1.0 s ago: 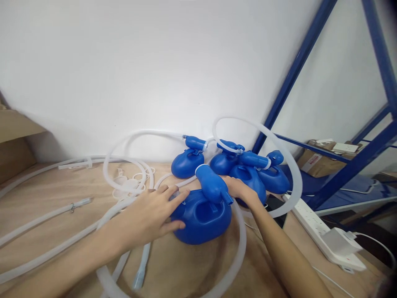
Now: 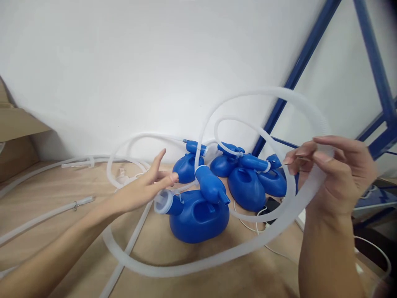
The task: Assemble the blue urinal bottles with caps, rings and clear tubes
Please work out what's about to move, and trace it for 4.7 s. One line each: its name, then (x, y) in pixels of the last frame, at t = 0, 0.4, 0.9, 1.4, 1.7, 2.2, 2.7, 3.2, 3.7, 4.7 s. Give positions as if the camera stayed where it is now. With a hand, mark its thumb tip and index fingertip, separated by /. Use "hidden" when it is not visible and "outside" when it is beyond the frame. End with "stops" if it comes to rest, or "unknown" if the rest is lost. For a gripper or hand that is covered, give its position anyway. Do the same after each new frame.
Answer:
blue urinal funnel with handle: (211, 184) (211, 184) (211, 184) (211, 184) (207, 182) (205, 181) (201, 170) (214, 156) (214, 150) hidden
clear corrugated tube: (298, 203) (286, 205) (287, 198) (243, 191) (226, 198) (225, 228) (173, 217) (183, 227) (198, 237) (217, 242)
metal hose clamp ring: hidden hidden hidden hidden (160, 139) (156, 152) (164, 164) (171, 175) hidden hidden
left hand: (177, 171)/(165, 153) (135, 136)/(151, 146) (131, 149)/(132, 144) (127, 149)/(126, 142) (137, 159)/(138, 149) (145, 169)/(150, 155) (165, 171)/(167, 177) (172, 176)/(169, 187) (169, 185)/(177, 185) (174, 182)/(180, 178)
right hand: (306, 154)/(318, 142) (284, 192)/(283, 193) (318, 232)/(261, 184) (237, 186)/(217, 193) (223, 182)/(203, 178) (212, 195)/(199, 168) (194, 172)/(200, 158) (206, 162)/(231, 146) (206, 154)/(217, 139) unknown

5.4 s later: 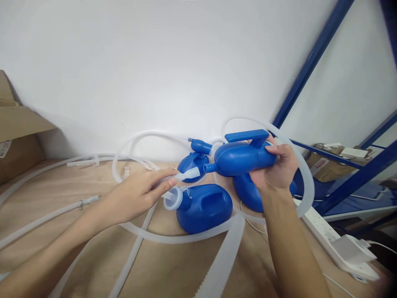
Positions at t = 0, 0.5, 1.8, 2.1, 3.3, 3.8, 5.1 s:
blue urinal funnel with handle: (244, 157) (241, 165) (254, 174) (261, 178) (254, 176) (253, 179) (248, 195)
clear corrugated tube: (228, 248) (249, 242) (235, 262) (238, 262) (244, 261) (240, 258) (244, 264)
metal hose clamp ring: hidden hidden (147, 237) (150, 253) (161, 252) hidden (170, 274)
left hand: (180, 180)/(184, 179) (179, 184)/(184, 182) (191, 187)/(182, 213) (198, 196)/(184, 225) (209, 207)/(193, 228) (211, 208)/(201, 228) (215, 207)/(212, 235)
right hand: (263, 146)/(262, 142) (267, 155)/(268, 147) (284, 166)/(284, 159) (305, 167)/(290, 160) (281, 156)/(279, 152) (277, 156)/(275, 152) (270, 172)/(258, 171)

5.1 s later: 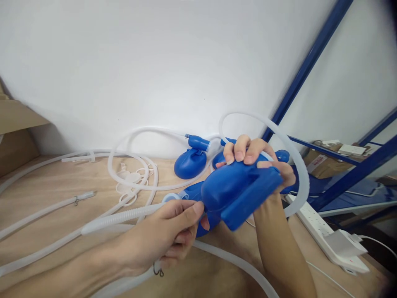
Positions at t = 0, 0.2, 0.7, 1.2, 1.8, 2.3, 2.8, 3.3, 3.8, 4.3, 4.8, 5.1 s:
blue urinal funnel with handle: (239, 190) (238, 186) (222, 182) (216, 189) (244, 172) (243, 157) (254, 144) (258, 142) (230, 150) (212, 161) (205, 161) (208, 154)
clear corrugated tube: (233, 259) (235, 263) (234, 260) (231, 258) (213, 258) (207, 253) (204, 252) (205, 246) (200, 245) (189, 246) (185, 244) (185, 241)
metal hose clamp ring: (158, 269) hidden hidden hidden (149, 225) (167, 211) (163, 167) (150, 151) (152, 156) (165, 167) (167, 168) (172, 159)
left hand: (206, 203)/(203, 230) (209, 209)/(198, 241) (198, 212)/(175, 238) (204, 218)/(187, 229) (166, 227)/(183, 191) (154, 180)/(150, 190) (148, 206)/(152, 182) (161, 155)/(168, 164) (166, 161)/(153, 188) (176, 174)/(159, 207) (175, 172)/(167, 200) (169, 179)/(168, 174)
right hand: (262, 166)/(251, 166) (264, 154)/(244, 160) (234, 153)/(232, 157) (224, 158)/(221, 162) (263, 146)/(249, 147) (257, 136)/(256, 135) (276, 131)/(281, 135) (282, 131)/(283, 135) (256, 139)/(259, 139) (236, 151)/(242, 149) (228, 150)/(228, 150) (234, 138)/(231, 143)

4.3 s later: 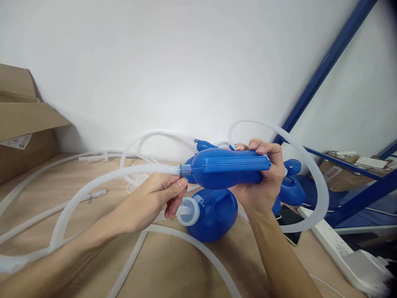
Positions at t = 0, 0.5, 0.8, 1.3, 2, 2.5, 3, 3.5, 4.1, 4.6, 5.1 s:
blue urinal funnel with handle: (227, 167) (219, 167) (222, 160) (148, 127) (112, 127) (121, 136) (122, 140) (125, 139) (127, 137) (165, 154) (172, 173)
clear corrugated tube: (205, 249) (200, 247) (199, 244) (191, 242) (165, 221) (165, 224) (168, 222) (162, 221) (154, 218) (174, 226) (179, 224)
white cap with tether strap: hidden hidden hidden hidden hidden hidden hidden hidden (167, 138) (193, 153) (200, 165)
metal hose clamp ring: (181, 171) (181, 171) (186, 163) (108, 150) (82, 140) (88, 146) (91, 147) (93, 146) (96, 145) (133, 161) hidden
left hand: (192, 178)/(174, 209) (190, 176)/(180, 203) (184, 182)/(182, 177) (139, 148)/(122, 111) (110, 141)/(97, 124) (110, 148)/(115, 131) (113, 152)/(116, 137) unknown
right hand: (252, 159)/(257, 157) (243, 157)/(243, 158) (249, 146)/(246, 151) (191, 184)/(179, 164) (151, 191)/(146, 194) (145, 200)/(148, 200) (146, 197)/(136, 182) (148, 183)/(144, 180) (152, 153)/(153, 142) (188, 163)/(193, 143) (185, 179)/(191, 133)

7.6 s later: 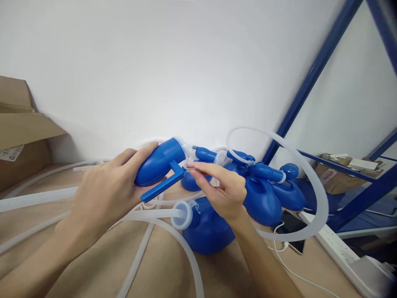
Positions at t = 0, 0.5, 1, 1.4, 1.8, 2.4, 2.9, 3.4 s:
blue urinal funnel with handle: (161, 164) (162, 164) (166, 166) (163, 164) (161, 162) (160, 161) (156, 155) (160, 157)
white cap with tether strap: (184, 149) (182, 149) (184, 150) (182, 147) (182, 145) (185, 146) (181, 135) (184, 139)
left hand: (157, 170)/(156, 143) (162, 171)/(157, 145) (167, 175)/(160, 146) (164, 172)/(159, 144) (160, 169)/(155, 143) (153, 169)/(159, 145) (149, 164)/(152, 137) (154, 167)/(158, 138)
right hand: (194, 173)/(185, 171) (193, 168)/(186, 161) (191, 165)/(188, 161) (184, 167)/(186, 163) (188, 166)/(187, 167) (182, 173)/(188, 168) (181, 166)/(182, 165) (182, 167)/(180, 164)

